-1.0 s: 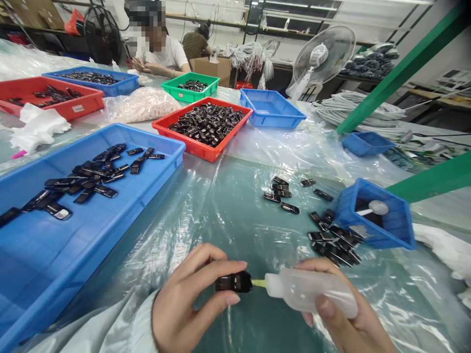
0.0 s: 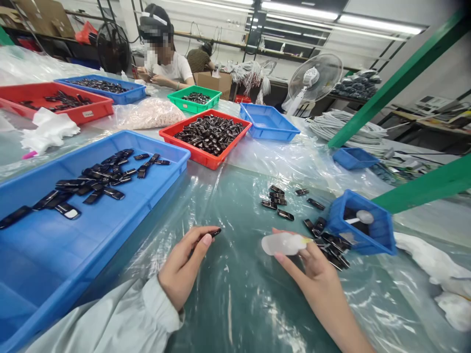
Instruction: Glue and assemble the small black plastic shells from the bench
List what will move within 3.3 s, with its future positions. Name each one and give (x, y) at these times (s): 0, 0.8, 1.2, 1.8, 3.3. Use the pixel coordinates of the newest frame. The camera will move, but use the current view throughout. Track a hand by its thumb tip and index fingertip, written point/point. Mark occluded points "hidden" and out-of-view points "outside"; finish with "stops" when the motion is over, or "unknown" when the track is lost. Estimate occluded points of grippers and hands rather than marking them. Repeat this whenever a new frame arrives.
translucent glue bottle with yellow nozzle: (284, 244) (279, 240) (279, 240) (279, 240) (297, 240)
small black plastic shell: (210, 233) (231, 260) (236, 268) (236, 272) (125, 193)
left hand: (210, 232)/(219, 229) (224, 264)/(238, 251) (228, 270)/(245, 257) (217, 272)/(241, 252) (238, 234)/(237, 233)
right hand: (280, 251)/(283, 235) (245, 265)/(249, 272) (252, 272)/(254, 285) (263, 286)/(261, 289) (288, 244)/(288, 233)

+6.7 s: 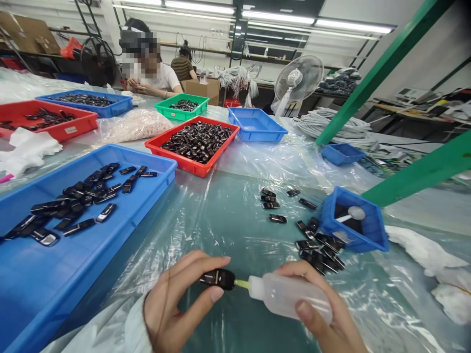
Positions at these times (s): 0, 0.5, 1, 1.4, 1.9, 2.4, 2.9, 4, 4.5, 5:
translucent glue bottle with yellow nozzle: (291, 296) (288, 295) (295, 292) (293, 293) (290, 291) (278, 265) (266, 248) stops
small black plastic shell: (219, 278) (220, 280) (222, 277) (223, 282) (221, 280) (200, 241) (196, 236) (208, 262) (211, 274) hidden
left hand: (216, 284)/(228, 263) (215, 278)/(230, 269) (214, 277)/(227, 263) (211, 280)/(230, 269) (211, 281)/(229, 270) (195, 247)/(202, 235) (196, 240)/(199, 233) (201, 259)/(213, 252) (203, 271)/(217, 264) unknown
right hand: (299, 293)/(277, 280) (309, 278)/(276, 278) (299, 291)/(281, 277) (294, 284)/(280, 280) (293, 283)/(278, 278) (281, 259)/(270, 244) (270, 280)/(272, 271) (227, 263)/(226, 265) (225, 275)/(221, 263) (278, 273)/(320, 244)

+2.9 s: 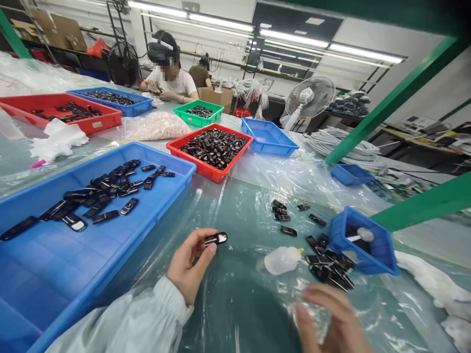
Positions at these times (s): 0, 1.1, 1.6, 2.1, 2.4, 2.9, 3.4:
translucent glue bottle with yellow nozzle: (283, 260) (283, 260) (283, 260) (283, 260) (289, 260) (289, 278) (327, 274)
small black plastic shell: (216, 238) (232, 264) (237, 274) hidden hidden hidden hidden
left hand: (217, 241)/(217, 235) (226, 260)/(235, 255) (230, 270)/(243, 265) unknown
right hand: (286, 288)/(290, 280) (252, 266)/(249, 268) (253, 276)/(243, 265) (297, 282)/(341, 258) (279, 261)/(283, 249) (276, 292)/(281, 265) (311, 272)/(311, 254)

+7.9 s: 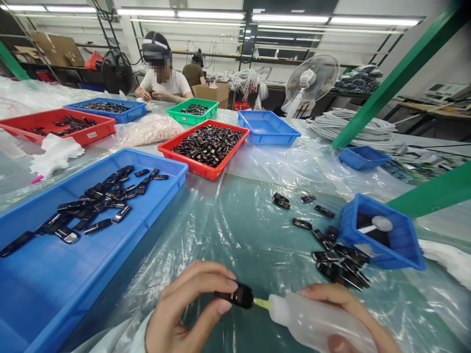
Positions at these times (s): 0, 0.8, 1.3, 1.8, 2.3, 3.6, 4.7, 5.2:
translucent glue bottle with yellow nozzle: hidden hidden (289, 255) (287, 256) (287, 256) (287, 256) (286, 255) (295, 311)
small black plastic shell: (235, 294) (233, 291) (214, 247) (218, 255) (223, 263) (230, 285) hidden hidden
left hand: (223, 294)/(237, 288) (220, 290)/(233, 279) (215, 250)/(216, 239) (220, 258)/(223, 247) (223, 263)/(228, 255) (226, 281)/(236, 272) (208, 252)/(221, 231) (320, 220)/(318, 199)

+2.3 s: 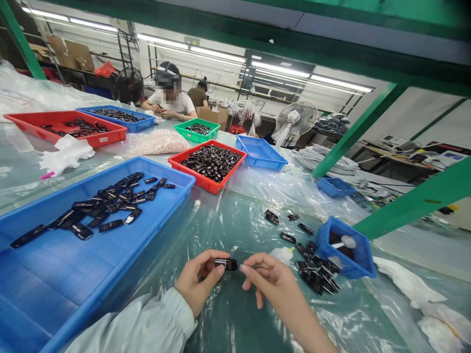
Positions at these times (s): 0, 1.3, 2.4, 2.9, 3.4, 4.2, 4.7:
translucent glue bottle with yellow nozzle: (281, 256) (281, 256) (277, 261) (285, 306) (282, 296) (286, 304) (294, 300)
small black plastic shell: (226, 264) (234, 280) hidden hidden hidden hidden hidden
handful of black plastic shells: hidden hidden (304, 248) (304, 248) (297, 235) (279, 241) (260, 250)
left hand: (227, 262)/(229, 258) (231, 276)/(237, 272) (211, 256)/(225, 236) (303, 236)/(302, 218) (299, 239)/(298, 232) (279, 244)/(278, 238) (245, 271)/(249, 249)
right hand: (239, 261)/(242, 268) (245, 280)/(250, 288) (274, 270)/(274, 250) (308, 329)/(279, 295) (289, 314)/(279, 284) (283, 319)/(286, 299) (291, 309)/(289, 288)

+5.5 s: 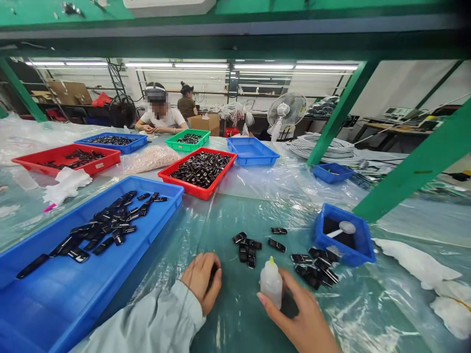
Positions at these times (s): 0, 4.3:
small black plastic shell: (214, 269) (227, 301)
left hand: (215, 268)/(220, 273) (228, 305)/(240, 288)

